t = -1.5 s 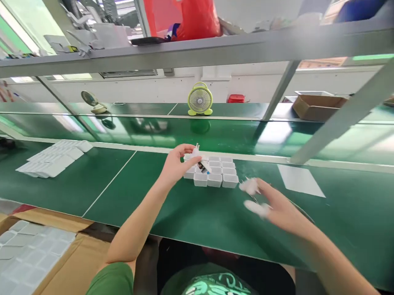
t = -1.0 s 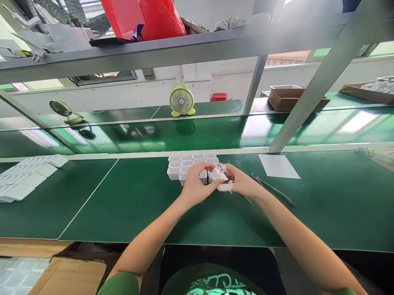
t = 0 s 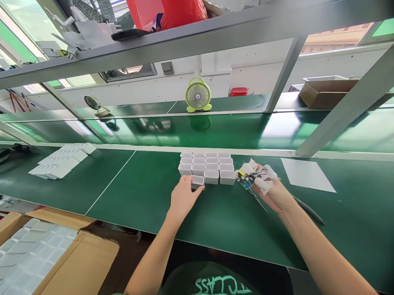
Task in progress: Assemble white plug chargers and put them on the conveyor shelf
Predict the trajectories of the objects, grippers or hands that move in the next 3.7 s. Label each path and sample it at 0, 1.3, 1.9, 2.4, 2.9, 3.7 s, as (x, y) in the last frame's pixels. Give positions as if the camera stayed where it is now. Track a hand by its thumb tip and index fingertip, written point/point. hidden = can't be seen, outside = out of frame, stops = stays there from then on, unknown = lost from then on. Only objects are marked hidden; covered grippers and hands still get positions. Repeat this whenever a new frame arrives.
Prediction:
circuit board with white plug cap: (251, 177) (255, 179) (247, 193) (247, 196) (248, 199) (238, 194)
white charger housing: (198, 181) (220, 210) (219, 184) (217, 186) (219, 187) (210, 192)
left hand: (202, 185)/(195, 185) (222, 228)/(226, 204) (221, 199)/(224, 177) (224, 204)/(227, 177) (226, 206)/(228, 178) (229, 215)/(217, 185)
right hand: (253, 178)/(248, 166) (258, 180)/(250, 167) (245, 208)/(246, 177) unknown

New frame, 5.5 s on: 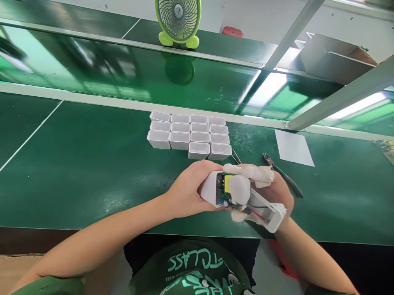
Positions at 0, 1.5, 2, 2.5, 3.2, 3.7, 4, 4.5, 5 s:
circuit board with white plug cap: (247, 198) hidden (248, 200) (240, 200) (223, 207) (233, 196) (232, 194) stops
white charger housing: (212, 188) (212, 192) (212, 192) (212, 189) (232, 206) (237, 202) stops
left hand: (230, 210)/(227, 173) (230, 212)/(227, 176) (229, 210)/(226, 175) (232, 220)/(225, 176) (224, 259)/(238, 185) (224, 206)/(232, 204) (222, 202)/(228, 200) (219, 191)/(226, 185) (218, 191)/(224, 198)

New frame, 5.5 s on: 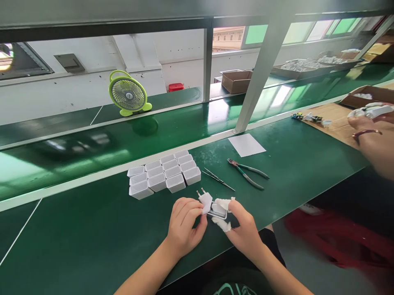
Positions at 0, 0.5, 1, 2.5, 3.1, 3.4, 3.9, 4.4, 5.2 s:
circuit board with white plug cap: (211, 204) (211, 205) (211, 206) (216, 207) (251, 199) (222, 206) hidden hidden (221, 202)
white charger housing: (217, 211) (218, 211) (218, 211) (210, 211) (232, 205) (215, 213) (208, 221) (206, 228) (216, 208)
left hand: (201, 212)/(206, 215) (203, 213)/(206, 216) (201, 213)/(204, 216) (221, 224)/(213, 197) (177, 206)/(185, 195) (181, 206)/(188, 196) (204, 248)/(193, 210) (203, 249)/(196, 218) (197, 239)/(181, 205)
right hand: (220, 215)/(220, 211) (220, 216)/(217, 207) (224, 220)/(222, 200) (227, 219)/(212, 210) (228, 222)/(220, 210) (229, 220)/(218, 215) (214, 215)/(201, 214) (216, 220)/(210, 206) (229, 217)/(222, 217)

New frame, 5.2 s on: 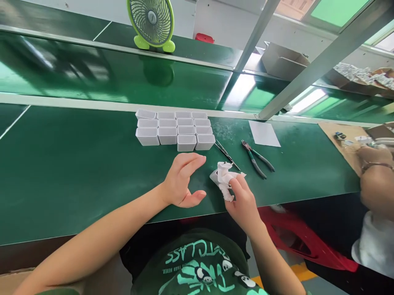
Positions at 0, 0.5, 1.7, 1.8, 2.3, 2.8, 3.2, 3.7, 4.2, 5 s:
circuit board with white plug cap: (225, 175) (211, 191) (211, 193) (212, 195) (207, 181) (208, 183) (207, 180) (207, 181) (209, 184) (204, 173)
white charger housing: (219, 178) (222, 190) (221, 186) (221, 188) (216, 175) (216, 176) (216, 173) (216, 174) (217, 176) (215, 169)
metal tweezers: (227, 154) (227, 154) (227, 154) (227, 154) (272, 161) (266, 200) (257, 203) (255, 205) (251, 207) (221, 173)
left hand: (206, 196)/(205, 160) (216, 204)/(219, 174) (213, 203)/(214, 183) (212, 203)/(215, 183) (209, 190)/(207, 170) (210, 191)/(208, 170) (210, 188)/(207, 168) (211, 189)/(207, 168) (211, 193)/(207, 173) (205, 177)/(205, 165)
right hand: (228, 189)/(222, 187) (225, 198)/(231, 176) (239, 165)/(239, 153) (232, 159)/(229, 155) (268, 163)/(266, 152) (254, 195)/(260, 186) (244, 199)/(249, 192) (243, 199)/(246, 192) (242, 202)/(245, 196) (234, 173)/(223, 158)

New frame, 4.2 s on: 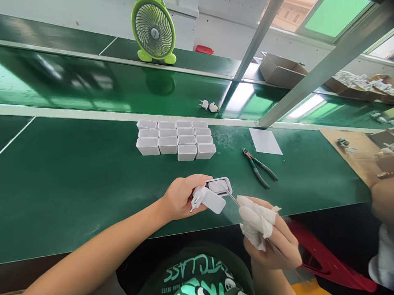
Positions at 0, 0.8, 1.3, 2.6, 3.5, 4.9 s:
circuit board with white plug cap: (211, 196) (206, 185) (213, 90) (166, 63) stops
white charger housing: (219, 187) (216, 181) (215, 101) (170, 83) stops
white charger housing: (187, 152) (187, 152) (187, 152) (196, 171) (196, 162) (198, 187)
metal tweezers: (255, 224) (223, 182) stops
circuit board with white plug cap: hidden hidden hidden (235, 127) (226, 127) hidden
left hand: (213, 206)/(209, 185) (207, 188)/(206, 176) (198, 171)/(199, 155) (202, 178)/(201, 161) (201, 169)/(195, 153) (196, 162)/(206, 178)
right hand: (246, 216)/(249, 212) (236, 183)/(224, 168) (220, 110)/(222, 109) (226, 116)/(228, 119) (225, 123)/(229, 125) unknown

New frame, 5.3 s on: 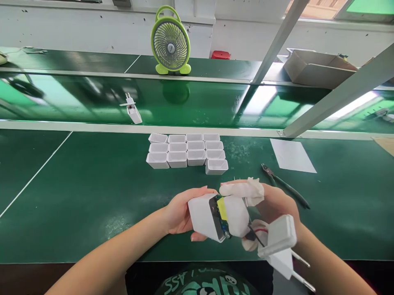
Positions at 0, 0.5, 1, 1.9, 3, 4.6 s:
white charger housing: (206, 217) (206, 217) (206, 216) (209, 225) (229, 208) (209, 207)
circuit board with white plug cap: (254, 228) (250, 229) (249, 228) (218, 250) (224, 204) (222, 200)
left hand: (206, 186)/(219, 209) (207, 186)/(230, 205) (209, 187)/(226, 211) (213, 186)/(222, 225) (213, 211)/(227, 216) (185, 184)/(193, 168)
right hand: (245, 246)/(235, 190) (243, 238)/(233, 190) (248, 231)/(235, 189) (223, 235)/(218, 230) (224, 212)/(230, 199) (225, 223)/(218, 213)

